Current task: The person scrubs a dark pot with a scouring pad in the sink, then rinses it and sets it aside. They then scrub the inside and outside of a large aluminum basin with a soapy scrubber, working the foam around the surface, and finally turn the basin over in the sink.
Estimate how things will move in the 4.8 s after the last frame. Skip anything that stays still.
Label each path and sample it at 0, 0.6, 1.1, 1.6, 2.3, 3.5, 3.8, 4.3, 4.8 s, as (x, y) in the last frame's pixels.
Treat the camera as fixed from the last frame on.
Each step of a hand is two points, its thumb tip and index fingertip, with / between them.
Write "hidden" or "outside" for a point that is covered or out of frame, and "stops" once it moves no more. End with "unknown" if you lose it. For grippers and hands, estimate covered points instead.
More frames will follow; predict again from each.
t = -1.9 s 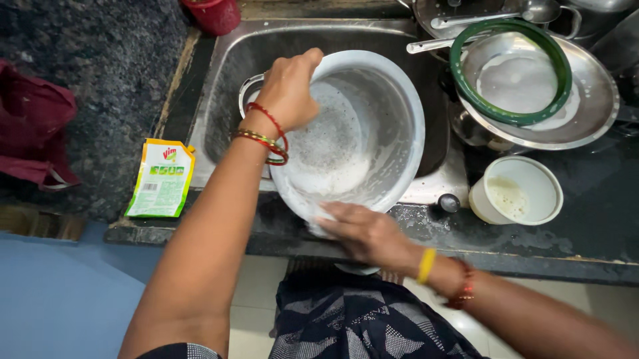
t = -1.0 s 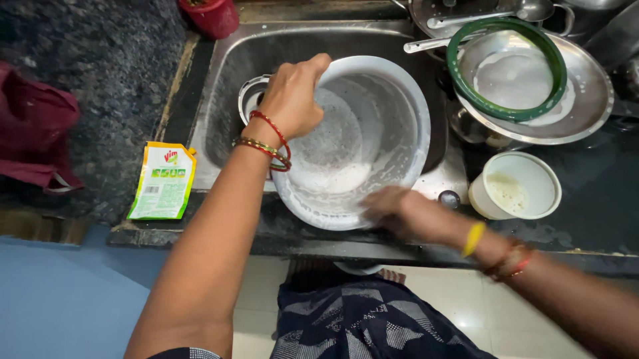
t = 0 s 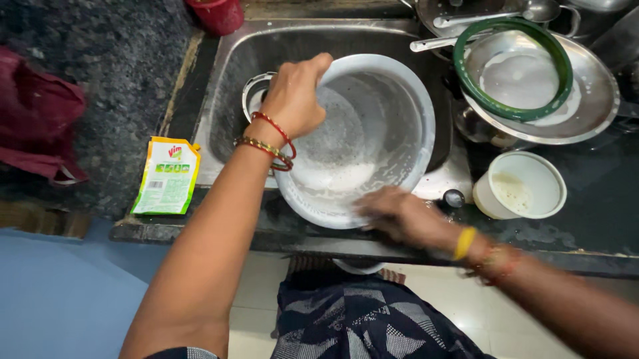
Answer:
large aluminum basin: (354, 141) (357, 142) (375, 143) (378, 144) (375, 131) (346, 154) (348, 153) (346, 150) (346, 148)
soapy grey scrubber: (360, 210) (353, 213) (317, 190) (342, 192) hidden (320, 213) (311, 201) (309, 202) (315, 201)
left hand: (310, 97)/(319, 77) (314, 97)/(326, 77) (342, 106)/(353, 76) (344, 102)/(354, 74) (327, 120)/(327, 75) (306, 119)/(325, 83) (313, 114)/(329, 79) (308, 112)/(321, 78) (312, 109)/(328, 75)
right hand: (370, 223)/(355, 212) (359, 223)/(345, 205) (322, 195)/(313, 184) (341, 198)/(334, 188) (357, 212)/(343, 188) (339, 245)/(322, 204) (317, 200)/(308, 193) (315, 206)/(302, 194) (318, 203)/(312, 194)

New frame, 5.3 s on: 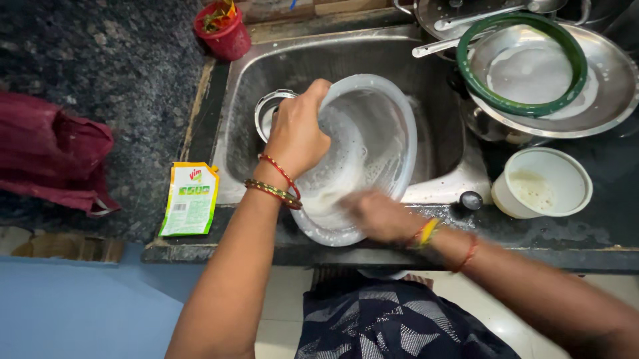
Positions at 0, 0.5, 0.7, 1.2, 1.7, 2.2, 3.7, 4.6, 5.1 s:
large aluminum basin: (352, 160) (342, 155) (329, 156) (329, 159) (331, 161) (329, 161) (352, 158) (360, 158) (357, 156)
soapy grey scrubber: (345, 206) (300, 203) (328, 234) (336, 240) (357, 231) (369, 217) (311, 216) (378, 162) (381, 155)
left hand: (315, 124)/(328, 91) (299, 124)/(306, 95) (279, 129)/(286, 103) (278, 132)/(283, 105) (274, 132)/(280, 110) (266, 132)/(279, 111) (300, 121)/(317, 94) (324, 120)/(336, 96) (317, 119)/(327, 94)
right hand: (344, 213)/(335, 203) (300, 208)/(302, 188) (332, 250)/(319, 227) (346, 254)/(329, 244) (364, 241)/(348, 229) (392, 229)/(366, 219) (322, 222)/(318, 212) (373, 182)/(370, 175) (377, 188)/(368, 169)

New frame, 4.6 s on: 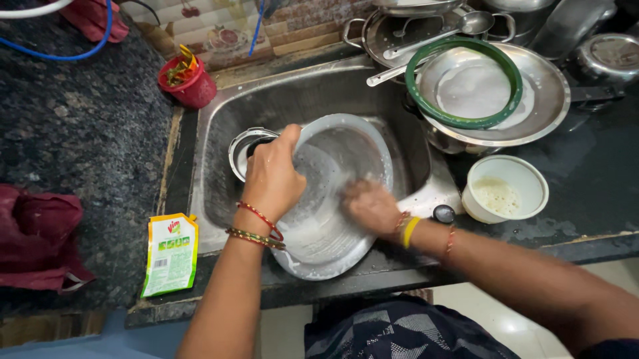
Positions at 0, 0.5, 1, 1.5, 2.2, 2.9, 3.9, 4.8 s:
soapy grey scrubber: (349, 191) (351, 184) (360, 187) (362, 182) (300, 255) (311, 244) (334, 249) (360, 200)
left hand: (288, 165)/(295, 141) (282, 164)/(287, 141) (287, 163)/(294, 143) (284, 166)/(291, 146) (286, 169)/(293, 148) (283, 168)/(290, 144) (278, 166)/(284, 145) (267, 170)/(270, 147)
right hand: (348, 212)/(344, 205) (352, 217)/(342, 200) (356, 271)/(341, 194) (369, 263)/(349, 192) (305, 270)/(300, 239) (312, 249)/(304, 237) (345, 262)/(333, 249) (367, 226)/(351, 216)

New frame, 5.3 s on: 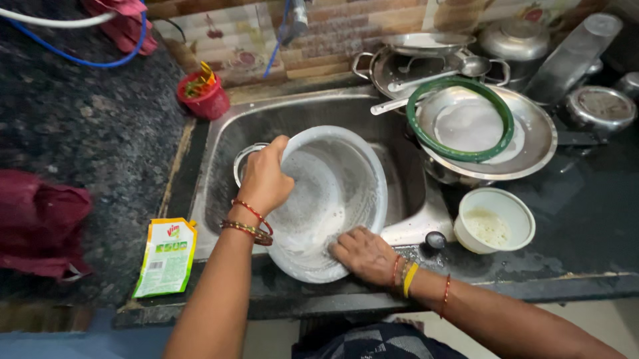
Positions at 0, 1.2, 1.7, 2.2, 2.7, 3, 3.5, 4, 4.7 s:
large aluminum basin: (323, 203) (319, 204) (313, 201) (316, 198) (311, 193) (307, 195) (294, 216) (300, 214) (312, 212)
soapy grey scrubber: (335, 245) (358, 197) (317, 270) (315, 270) (360, 254) (366, 247) (361, 205) (356, 186) (325, 268)
left hand: (279, 172)/(285, 150) (267, 185)/(275, 153) (260, 183)/(267, 152) (263, 178)/(274, 153) (257, 182)/(268, 153) (249, 185)/(260, 155) (237, 199)/(245, 173) (246, 192)/(253, 167) (267, 185)/(270, 162)
right hand: (345, 258)/(332, 246) (372, 225)/(356, 210) (327, 282)/(306, 269) (331, 279)/(316, 270) (366, 263)/(360, 247) (380, 263)/(365, 241) (363, 225)/(362, 205) (364, 206)/(359, 193) (335, 279)/(322, 260)

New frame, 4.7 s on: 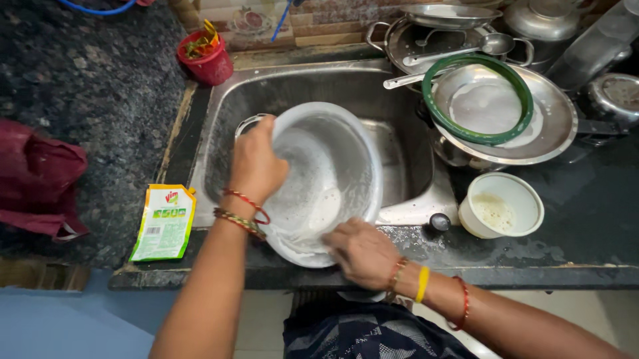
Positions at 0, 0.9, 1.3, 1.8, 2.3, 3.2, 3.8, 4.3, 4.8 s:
large aluminum basin: (319, 184) (331, 178) (337, 177) (335, 182) (339, 186) (341, 189) (335, 184) stops
soapy grey scrubber: (329, 242) (355, 164) (314, 230) (324, 224) (345, 207) (361, 219) (339, 248) (358, 241) (347, 252)
left hand: (274, 152)/(279, 128) (299, 145)/(300, 125) (310, 147)/(311, 123) (309, 151)/(310, 128) (309, 150)/(312, 130) (312, 153)/(316, 133) (297, 153)/(298, 131) (289, 148)/(296, 128) (293, 147)/(299, 129)
right hand: (338, 254)/(326, 234) (353, 209)/(338, 188) (318, 235)/(307, 225) (335, 232)/(317, 226) (339, 224)/(323, 207) (365, 243)/(353, 226) (336, 261)/(329, 242) (381, 254)/(356, 249) (357, 263)/(351, 254)

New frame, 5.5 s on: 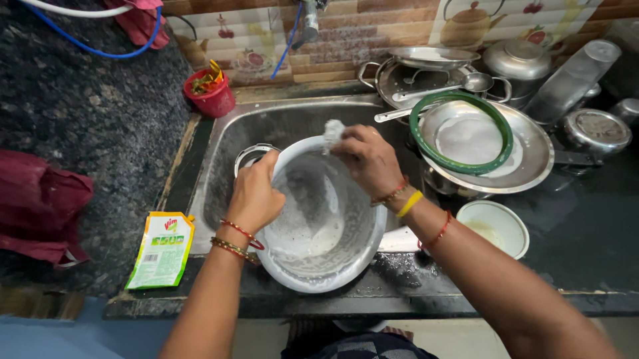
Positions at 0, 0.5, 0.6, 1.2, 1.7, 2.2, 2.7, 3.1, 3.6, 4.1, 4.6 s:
large aluminum basin: (321, 212) (325, 211) (332, 213) (337, 213) (328, 209) (296, 215) (274, 219) (288, 224) (296, 217) (297, 211) (293, 212)
soapy grey scrubber: (333, 135) (365, 236) (327, 269) (294, 259) (309, 258) (307, 255) (305, 252) (263, 280) (263, 260) (273, 245) (267, 261)
left hand: (268, 184)/(280, 163) (279, 181)/(285, 165) (290, 179)/(298, 162) (298, 183)/(303, 165) (290, 179)/(292, 159) (274, 191)/(271, 162) (251, 194)/(262, 166) (269, 195)/(281, 172) (276, 185)/(292, 160) (274, 184)/(294, 157) (263, 181)/(283, 155)
right hand: (343, 157)/(339, 150) (370, 261)/(360, 248) (327, 275)/(325, 267) (301, 266)/(290, 249) (329, 285)/(305, 256) (271, 274)/(269, 252) (317, 283)/(295, 248) (271, 301)/(256, 262) (278, 286)/(261, 263) (264, 248)/(258, 244) (277, 270)/(267, 253)

